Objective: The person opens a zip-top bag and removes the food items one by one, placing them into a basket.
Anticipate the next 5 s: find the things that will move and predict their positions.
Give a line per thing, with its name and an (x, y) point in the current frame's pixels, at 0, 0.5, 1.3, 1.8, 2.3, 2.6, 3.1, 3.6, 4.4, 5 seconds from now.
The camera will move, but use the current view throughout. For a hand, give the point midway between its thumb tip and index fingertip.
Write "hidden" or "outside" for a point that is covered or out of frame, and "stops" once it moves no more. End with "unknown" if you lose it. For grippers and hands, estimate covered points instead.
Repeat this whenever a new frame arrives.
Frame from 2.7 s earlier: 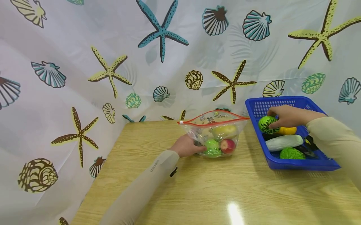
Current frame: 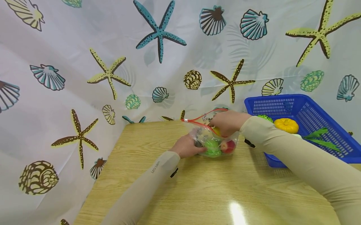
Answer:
yellow-brown oval fruit: (216, 132) (214, 129) (249, 105) (274, 123) (267, 128) stops
red apple: (228, 146) (228, 146) (228, 146) (228, 146) (228, 146) (228, 146) (228, 146) (228, 146) (227, 145) (217, 135)
right hand: (216, 130) (213, 129) (244, 103) (265, 119) (253, 115) (233, 114) (215, 126) (214, 133) (223, 140) (214, 137)

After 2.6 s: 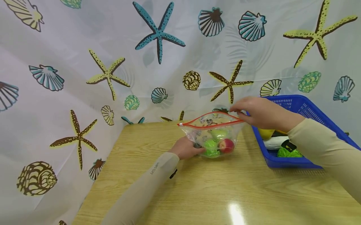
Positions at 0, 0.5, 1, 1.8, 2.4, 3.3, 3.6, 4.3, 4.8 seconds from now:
red apple: (226, 146) (226, 146) (226, 146) (226, 145) (216, 135) (258, 120) (274, 138) (272, 147) (272, 147)
right hand: (231, 114) (214, 126) (212, 134) (222, 140) (212, 137) (252, 120) (264, 134) (242, 123) (209, 127)

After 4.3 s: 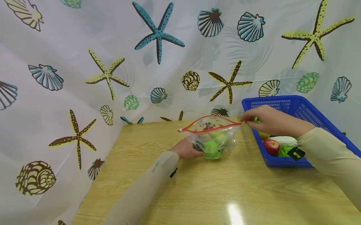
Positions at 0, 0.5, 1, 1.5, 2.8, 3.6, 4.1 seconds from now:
green pear: (219, 137) (219, 137) (213, 136) (211, 136) (212, 134) (221, 118) (265, 120)
right hand: (241, 123) (208, 127) (209, 134) (208, 132) (210, 131) (226, 111) (265, 112)

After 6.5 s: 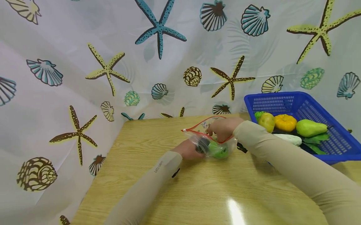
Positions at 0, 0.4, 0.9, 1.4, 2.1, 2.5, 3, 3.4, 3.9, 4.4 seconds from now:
small round green cabbage: (218, 150) (217, 148) (215, 145) (216, 130) (264, 104) (273, 106) stops
right hand: (213, 137) (213, 144) (212, 143) (214, 127) (259, 103) (269, 104) (263, 106) (230, 118) (210, 134) (204, 143)

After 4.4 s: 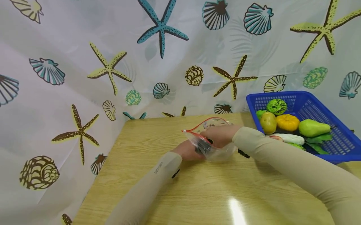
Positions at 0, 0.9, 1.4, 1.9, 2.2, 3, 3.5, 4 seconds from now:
clear zip-top bag with red seal: (212, 140) (213, 140) (215, 142) (215, 139) (216, 139) (216, 137) (213, 135) (208, 131)
dark avocado: (204, 146) (206, 144) (213, 131) (248, 117) (290, 127) (324, 150) stops
left hand: (205, 147) (206, 149) (204, 146) (203, 151) (204, 149) (205, 150) (204, 147) (190, 131)
right hand: (205, 142) (205, 142) (214, 130) (247, 117) (285, 123) (267, 130) (223, 123) (224, 128)

